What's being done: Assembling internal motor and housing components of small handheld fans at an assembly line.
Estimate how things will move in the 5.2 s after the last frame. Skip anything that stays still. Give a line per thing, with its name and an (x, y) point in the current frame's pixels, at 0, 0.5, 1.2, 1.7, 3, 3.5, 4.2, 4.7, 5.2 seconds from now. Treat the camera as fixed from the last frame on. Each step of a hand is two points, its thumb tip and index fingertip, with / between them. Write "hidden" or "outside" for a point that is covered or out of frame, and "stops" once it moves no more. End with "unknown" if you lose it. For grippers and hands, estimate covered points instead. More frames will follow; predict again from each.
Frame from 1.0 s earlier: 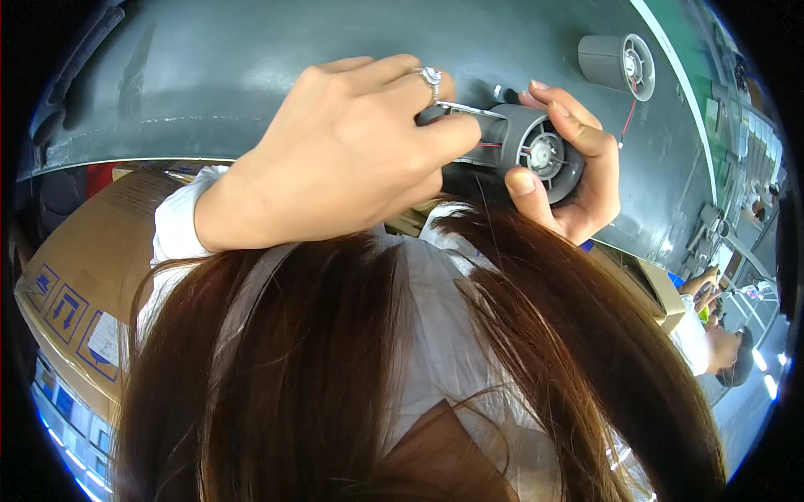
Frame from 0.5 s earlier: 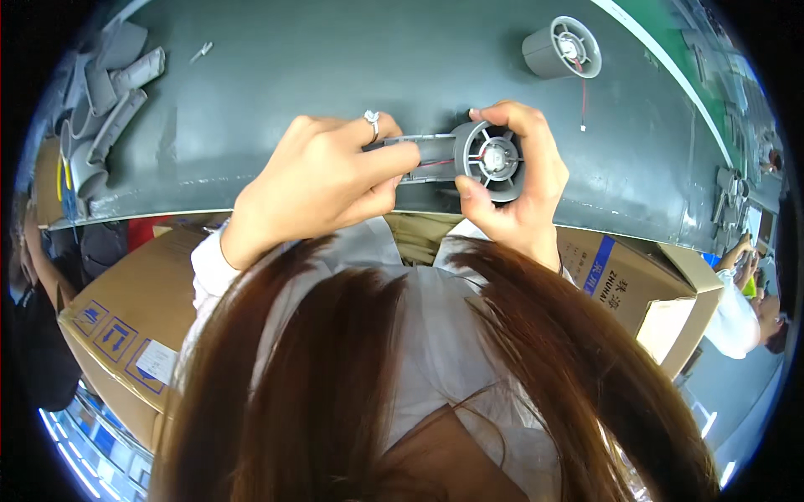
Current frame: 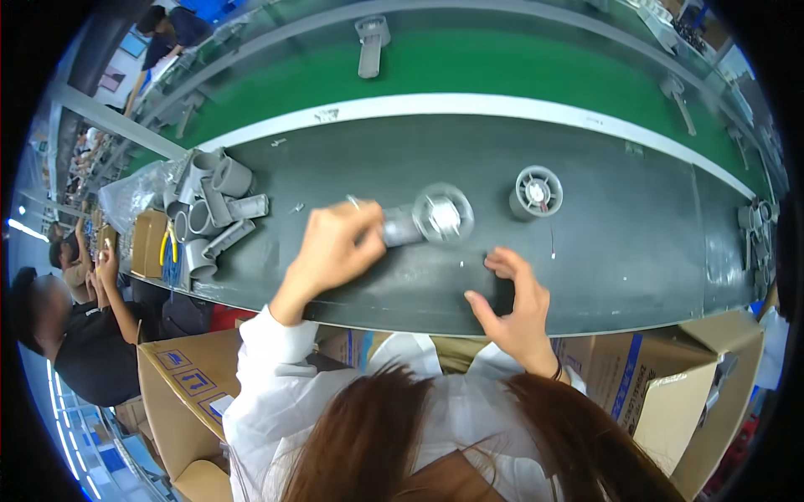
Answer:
gray handheld fan with motor fitted: (423, 218) (300, 52) (259, 102) stops
gray cylindrical fan motor with red wire: (536, 193) (536, 193) (536, 193) (536, 193) (520, 203) (521, 217) (567, 243) (516, 280) (506, 277)
gray fan housing with grille and handle: (227, 178) (227, 178) (235, 175) (233, 164) (449, 243) (458, 248) (485, 245) stops
left hand: (376, 229)/(372, 225) (295, 67)/(293, 74) (233, 176)/(238, 146) (232, 188)/(244, 148) (476, 283)/(449, 213) (439, 267)/(452, 212) (476, 292)/(477, 220) (449, 285)/(450, 292) (442, 284)/(444, 302)
right hand: (466, 296)/(495, 252) (469, 292)/(481, 266) (547, 218)/(578, 167) (524, 230)/(541, 175) (509, 224)/(526, 171) (534, 236)/(535, 178) (558, 257)/(580, 198) (498, 309)/(528, 254) (491, 311)/(503, 279)

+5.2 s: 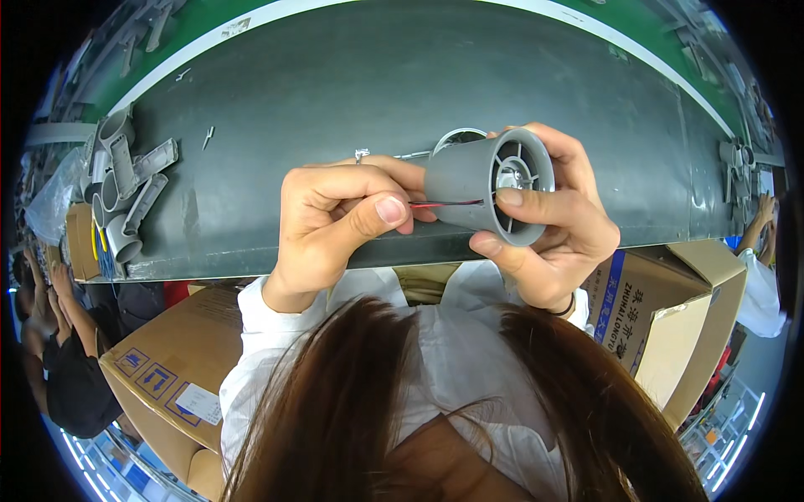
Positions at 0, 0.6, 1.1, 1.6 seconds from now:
gray cylindrical fan motor with red wire: (492, 186) (482, 202) (534, 175) (487, 165)
gray fan housing with grille and handle: (452, 143) (452, 143) (455, 164) (444, 164)
left hand: (401, 203)/(406, 227) (410, 203)/(393, 216) (418, 199)/(397, 157) (426, 193)/(422, 167)
right hand: (473, 233)/(491, 189) (450, 233)/(470, 207) (514, 184)/(515, 166) (490, 184)/(473, 165)

